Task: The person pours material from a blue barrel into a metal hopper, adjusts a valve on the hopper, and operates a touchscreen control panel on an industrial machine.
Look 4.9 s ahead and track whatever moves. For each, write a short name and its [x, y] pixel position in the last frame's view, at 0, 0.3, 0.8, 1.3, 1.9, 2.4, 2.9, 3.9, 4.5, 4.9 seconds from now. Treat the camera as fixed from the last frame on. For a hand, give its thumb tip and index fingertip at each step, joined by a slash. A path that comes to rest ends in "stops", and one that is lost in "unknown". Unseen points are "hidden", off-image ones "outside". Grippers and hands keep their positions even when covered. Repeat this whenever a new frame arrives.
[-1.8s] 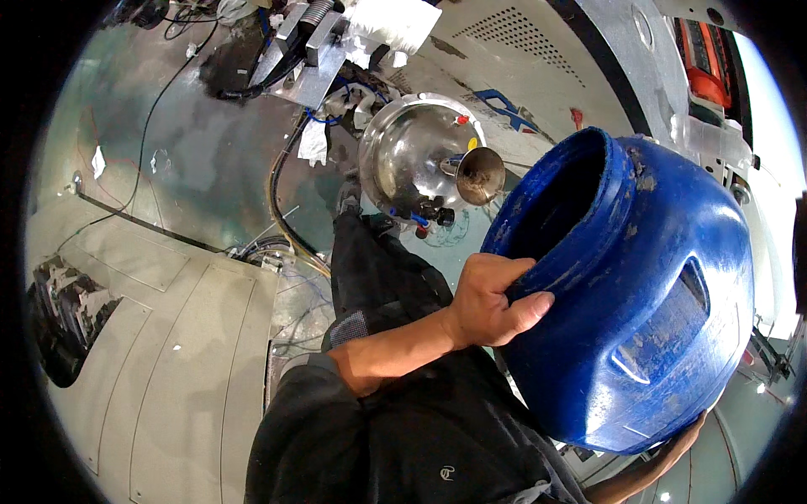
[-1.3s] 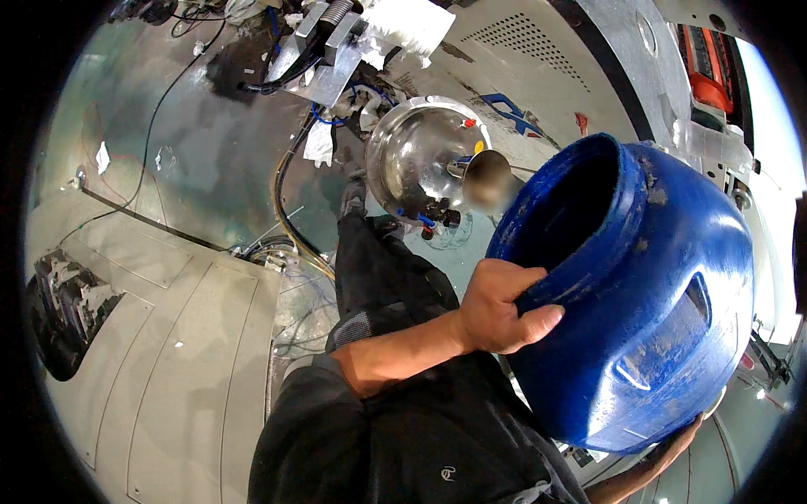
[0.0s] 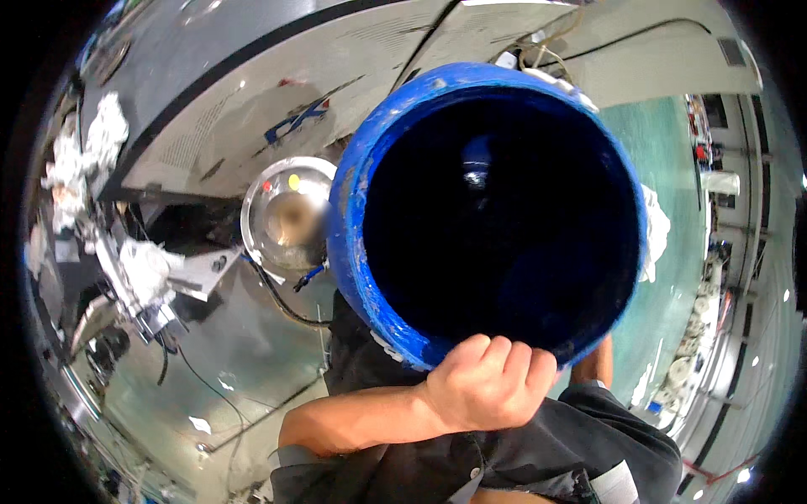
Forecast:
blue plastic barrel: [487, 217] [573, 223] [623, 227] [579, 284] [517, 333] [523, 329] [516, 311] stops
left hand: [548, 360]/[516, 375] [576, 327]/[564, 341] [608, 280]/[609, 274] [497, 271]/[484, 267] [440, 332]/[426, 344] [403, 364]/[400, 372] [314, 345]/[311, 350] [308, 321]/[315, 323] [272, 225]/[295, 227] [279, 238]/[294, 232]
right hand: [643, 223]/[628, 210] [636, 318]/[643, 255] [605, 291]/[605, 277] [563, 304]/[563, 308] [532, 336]/[526, 348] [533, 324]/[541, 336] [433, 255]/[427, 254] [307, 205]/[298, 211] [300, 222]/[295, 215] [308, 221]/[306, 224]

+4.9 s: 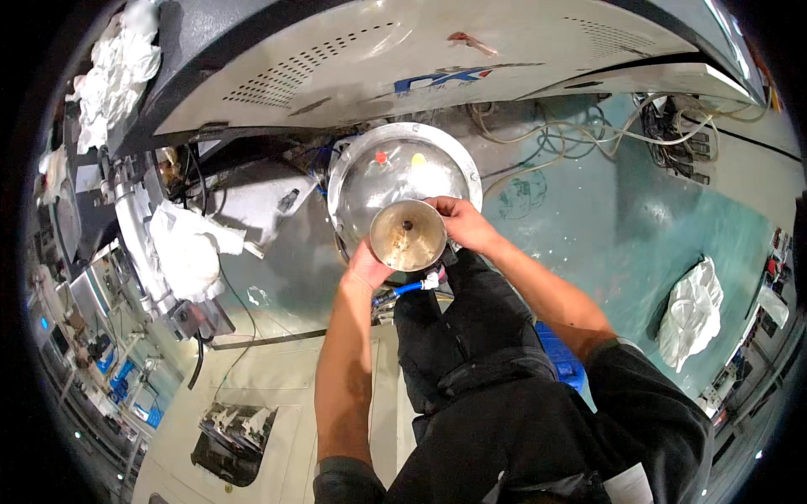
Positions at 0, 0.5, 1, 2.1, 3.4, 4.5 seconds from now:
black air hose: hidden hidden hidden [261, 333] [332, 263] [327, 274]
left hand: [380, 218]/[399, 215] [402, 242]/[394, 226] [402, 238]/[390, 223] [271, 340]/[262, 332] [348, 268]/[345, 289] [349, 282]/[345, 297]
right hand: [423, 214]/[418, 211] [443, 225]/[443, 220] [446, 221]/[446, 214] [280, 325]/[285, 340] [343, 304]/[332, 292] [365, 280]/[360, 267]

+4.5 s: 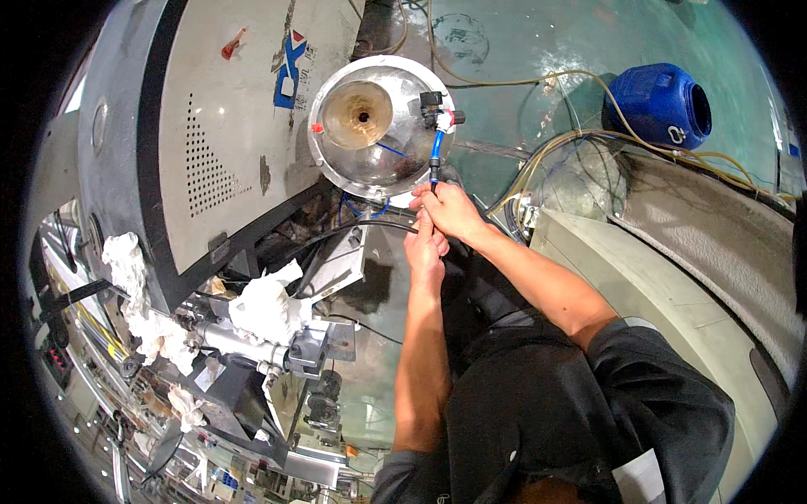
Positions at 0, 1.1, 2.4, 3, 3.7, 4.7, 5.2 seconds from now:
black air hose: [401, 227] [401, 235] [395, 232] [396, 222] [402, 216] [383, 204] [424, 238]
left hand: [419, 211]/[432, 223] [424, 215]/[438, 217] [412, 211]/[437, 206] [426, 198]/[446, 207] [432, 193]/[453, 200] [414, 184]/[435, 192] [413, 193]/[433, 198]
right hand: [425, 194]/[417, 195] [426, 200]/[417, 200] [434, 147]/[425, 164] [434, 148]/[428, 167] [434, 150]/[429, 167] [433, 145]/[428, 160] [433, 143]/[427, 157]

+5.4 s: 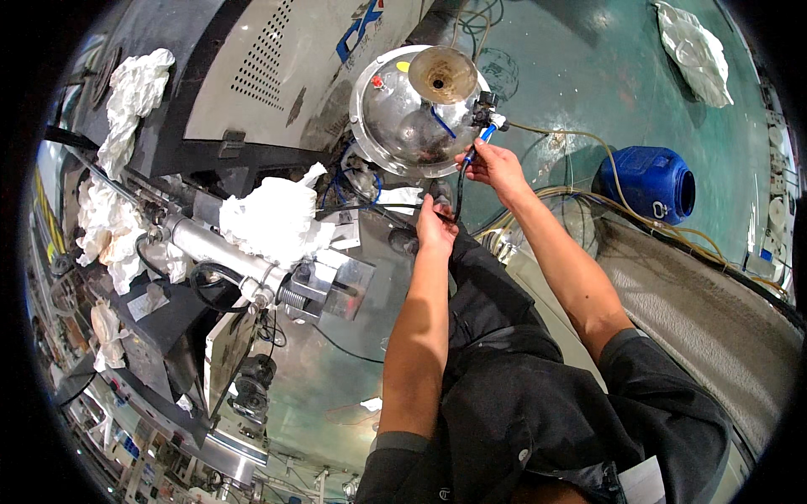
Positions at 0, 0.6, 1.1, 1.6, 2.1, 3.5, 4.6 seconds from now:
left hand: [424, 192]/[440, 203] [390, 206]/[386, 208] [358, 158]/[367, 165] [352, 160]/[370, 162] [449, 171]/[426, 175] unknown
right hand: [478, 137]/[465, 149] [531, 138]/[519, 150] [474, 66]/[484, 80] [465, 62]/[483, 89] [501, 51]/[504, 64] unknown

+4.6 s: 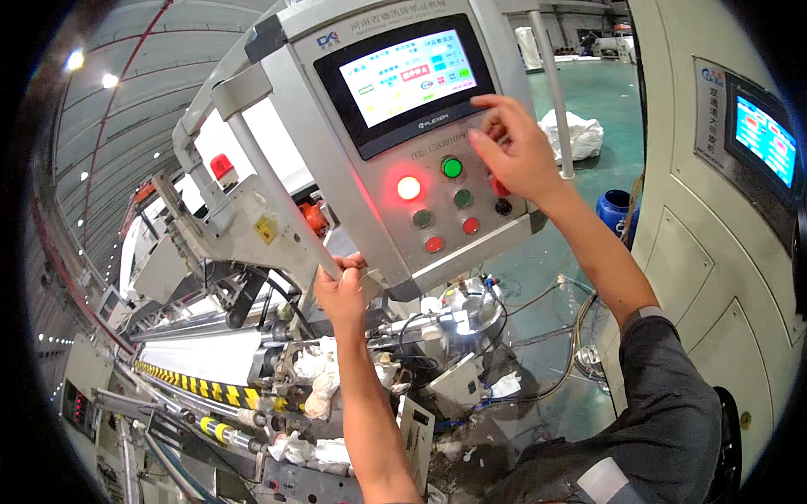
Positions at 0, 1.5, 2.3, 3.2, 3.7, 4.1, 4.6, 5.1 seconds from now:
grey touchscreen control panel: [416, 145] [420, 142] [411, 143] [408, 152] [411, 152] [413, 151] [409, 154] [394, 159]
right hand: [479, 135]/[485, 123] [435, 137]/[447, 132] [403, 136]/[417, 131] [447, 121]/[462, 119] [453, 99]/[468, 97] [461, 103]/[473, 100] [432, 104]/[443, 99] [525, 184]/[529, 177]

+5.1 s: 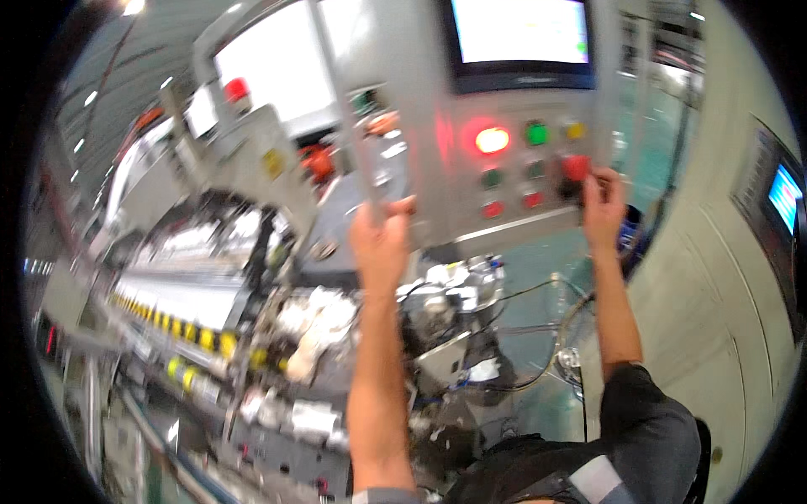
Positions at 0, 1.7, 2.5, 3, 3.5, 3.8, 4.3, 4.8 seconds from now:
grey touchscreen control panel: [504, 101] [429, 161] [436, 131] [440, 132] [433, 143] [439, 137] [449, 116] [449, 116]
left hand: [398, 211]/[401, 207] [415, 206]/[416, 197] [406, 202]/[410, 196] [408, 200]/[413, 194] [406, 205]/[411, 194] [409, 204]/[414, 196] [391, 332]/[377, 320] [337, 449]/[326, 445]
right hand: [592, 176]/[597, 170] [584, 178]/[594, 181] [581, 188]/[590, 184] [586, 188]/[593, 183] [588, 186]/[595, 183] [586, 187]/[594, 185] [587, 190]/[595, 188] [586, 196]/[594, 195]

